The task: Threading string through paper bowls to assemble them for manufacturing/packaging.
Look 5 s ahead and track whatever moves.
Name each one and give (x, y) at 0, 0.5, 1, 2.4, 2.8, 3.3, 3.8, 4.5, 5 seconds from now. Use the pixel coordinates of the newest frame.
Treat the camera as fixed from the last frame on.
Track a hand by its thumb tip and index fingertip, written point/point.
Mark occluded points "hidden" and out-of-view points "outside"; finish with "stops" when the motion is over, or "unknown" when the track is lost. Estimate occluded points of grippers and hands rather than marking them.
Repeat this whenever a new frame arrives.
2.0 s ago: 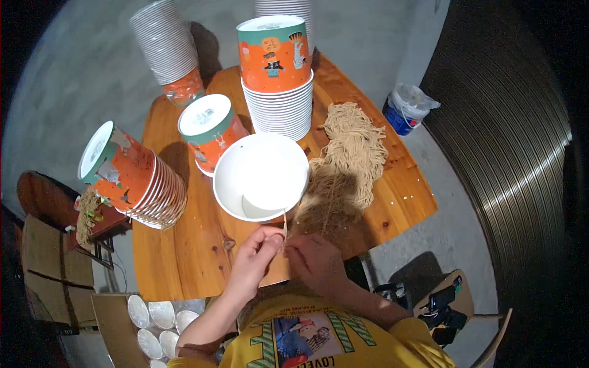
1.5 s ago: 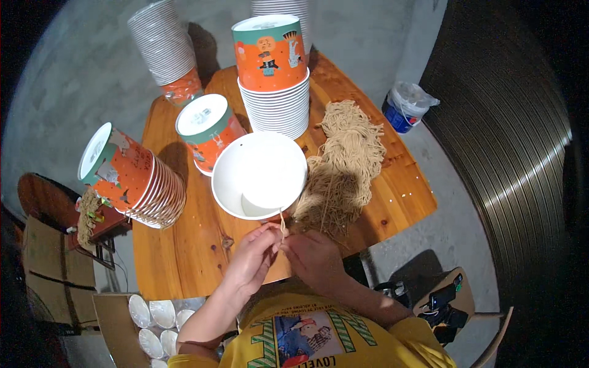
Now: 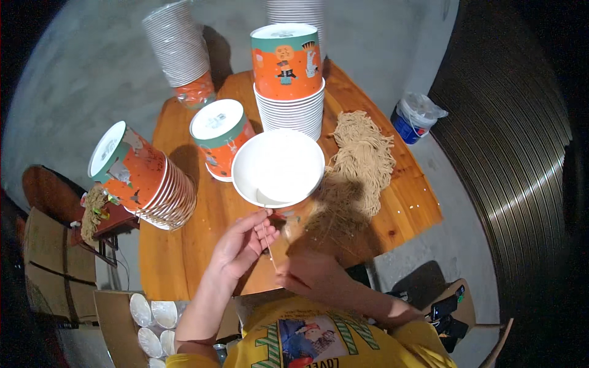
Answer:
orange paper bowl with white interior: (278, 169) (275, 168) (249, 207) (248, 210) (242, 204) (261, 200) (264, 213) (268, 215) (268, 198)
length of tan string: (271, 253) (275, 257) (270, 178) (284, 193) (256, 188) (273, 169) (260, 184) (258, 193) (260, 187)
left hand: (259, 212)/(269, 213) (297, 223)/(291, 197) (214, 199)/(209, 201) (289, 278)/(286, 267) (200, 222)/(199, 204) (264, 242)/(257, 219) (236, 207)/(225, 186) (239, 216)/(235, 207) (235, 225)/(232, 220)
right hand: (279, 281)/(285, 271) (279, 308)/(276, 298) (324, 170)/(319, 185) (292, 272)/(289, 251) (291, 215)/(293, 214) (308, 172)/(294, 178) (279, 175)/(275, 184) (271, 173)/(266, 179) (269, 157)/(264, 161)

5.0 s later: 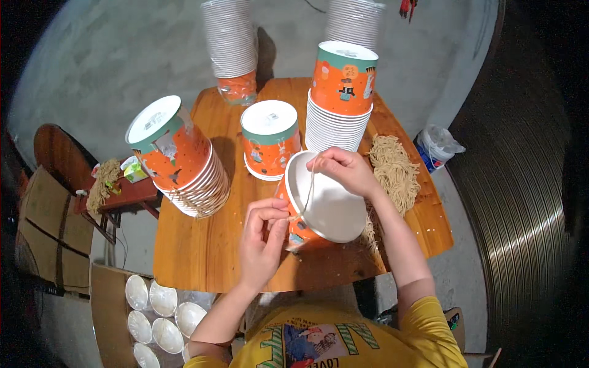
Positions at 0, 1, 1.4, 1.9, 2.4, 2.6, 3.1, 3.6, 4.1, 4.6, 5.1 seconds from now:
orange paper bowl with white interior: (319, 200) (299, 191) (304, 190) stops
length of tan string: (311, 189) (361, 208) (309, 237) (307, 249) (306, 253) (306, 256) (306, 254) (303, 237) (310, 238) (307, 236) (304, 241)
left hand: (286, 220)/(285, 215) (286, 233)/(289, 224) (293, 231)/(299, 223) (295, 231)/(301, 223) (296, 231)/(303, 222) (295, 232)/(303, 223) (297, 231)/(303, 224) (296, 231)/(301, 228) (288, 231)/(291, 223) (298, 242)/(303, 236) (303, 234)/(312, 235)
right hand: (321, 163)/(314, 166) (419, 182)/(413, 186) (316, 249)/(316, 246) (311, 235)/(301, 235) (316, 232)/(301, 237) (315, 231)/(300, 240) (305, 234)/(302, 244) (306, 239)/(298, 247) (308, 254)/(310, 250) (306, 252)/(307, 255) (303, 257)/(304, 261)

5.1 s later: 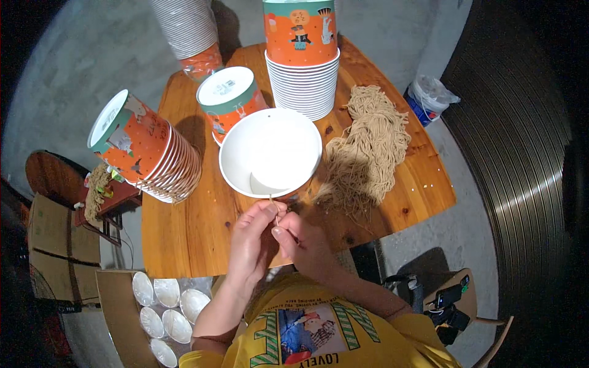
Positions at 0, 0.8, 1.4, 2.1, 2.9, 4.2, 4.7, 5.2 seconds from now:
orange paper bowl with white interior: (271, 154) (277, 149) (252, 190) (234, 188) (234, 188) (239, 189) stops
length of tan string: (275, 213) (324, 229) (280, 174) (242, 178) (291, 179) (282, 176) (282, 175) (271, 177)
left hand: (271, 206)/(282, 205) (325, 237)/(326, 205) (214, 186)/(206, 196) (294, 215)/(294, 197) (287, 215)/(287, 204) (259, 233)/(261, 218) (265, 223)/(262, 219) (265, 208)/(265, 199)
right hand: (276, 231)/(280, 235) (338, 273)/(328, 255) (367, 159)/(341, 166) (323, 192)/(272, 158) (292, 223)/(295, 216) (277, 234)/(283, 228) (276, 233)/(281, 227) (276, 214)/(278, 213)

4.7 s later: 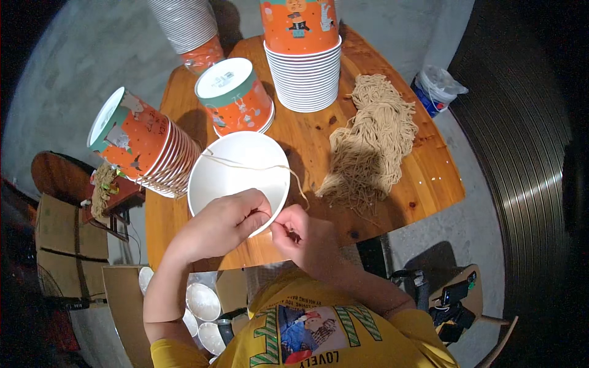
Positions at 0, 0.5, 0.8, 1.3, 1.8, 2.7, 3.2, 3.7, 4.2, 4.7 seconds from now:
length of tan string: (282, 167) (269, 170) (242, 169) (251, 167) (269, 159) (244, 171) (249, 171) (264, 168) (264, 170) (258, 164)
left hand: (264, 217)/(261, 214) (263, 202)/(262, 193) (274, 210)/(281, 185) (289, 202)/(294, 202) (287, 200)/(289, 209) (284, 194)/(289, 196) (279, 212)/(286, 201) (277, 208)/(279, 188) (279, 211)/(277, 202) (267, 214)/(264, 197)
right hand: (276, 228)/(281, 221) (275, 208)/(277, 207) (279, 198)/(280, 202) (282, 185)/(277, 178) (298, 196)/(300, 183) (284, 219)/(282, 214) (295, 206)/(297, 198) (289, 209)/(294, 202) stops

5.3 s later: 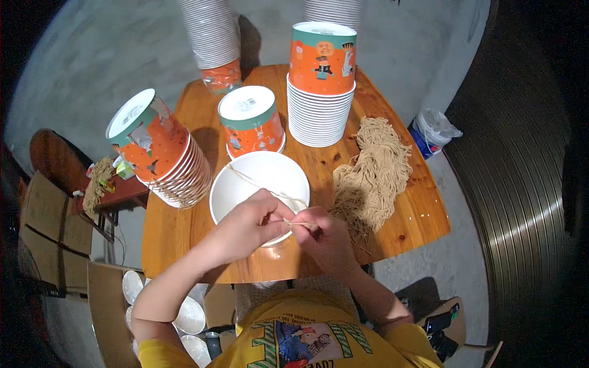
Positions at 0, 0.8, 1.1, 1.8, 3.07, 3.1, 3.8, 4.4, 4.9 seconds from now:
orange paper bowl with white interior: (260, 193) (258, 190) (259, 190) (259, 191) (265, 187) (265, 187) (269, 186) stops
length of tan string: (279, 194) (279, 192) (282, 193) (279, 194) (282, 193) (282, 193) (293, 195) stops
left hand: (285, 228)/(285, 220) (286, 223)/(283, 214) (283, 221)/(287, 213) (289, 224)/(287, 220) (288, 223)/(286, 215) (288, 222)/(286, 212) (288, 218)/(285, 200) stops
right hand: (294, 226)/(297, 221) (299, 222)/(303, 221) (298, 223)/(305, 222) (300, 224)/(303, 219) (297, 228)/(303, 219) (298, 227)/(304, 219) stops

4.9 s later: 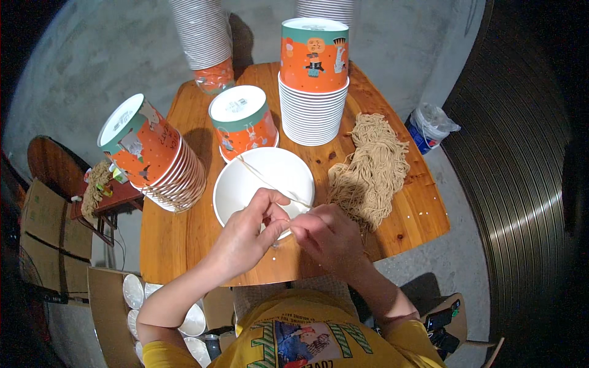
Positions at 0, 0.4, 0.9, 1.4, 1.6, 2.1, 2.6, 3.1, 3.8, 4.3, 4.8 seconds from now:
orange paper bowl with white interior: (263, 190) (264, 191) (266, 191) (264, 186) (262, 187) (265, 187) (272, 187) (279, 187) (284, 187) (295, 184) (277, 183)
length of tan string: (284, 195) (284, 195) (285, 204) (279, 200) (278, 202) (282, 206) (288, 206) (293, 208) (298, 208) (302, 207) (291, 206)
left hand: (285, 224)/(282, 206) (286, 226)/(287, 216) (286, 224)/(283, 223) (274, 226)/(280, 216) (264, 225)/(263, 218) (277, 243)/(286, 240) (275, 242)/(282, 242) (276, 242)/(283, 240) (278, 240)/(283, 239) (270, 232)/(276, 232) (263, 230)/(268, 229)
right hand: (297, 230)/(302, 223) (305, 234)/(309, 226) (295, 250)/(299, 248) (282, 249)/(284, 242) (282, 253)/(286, 246) (289, 260)/(292, 252) (291, 259)/(294, 250) (290, 256)/(293, 251) (291, 260)/(294, 256) (294, 269)/(299, 268) (293, 270)/(297, 267)

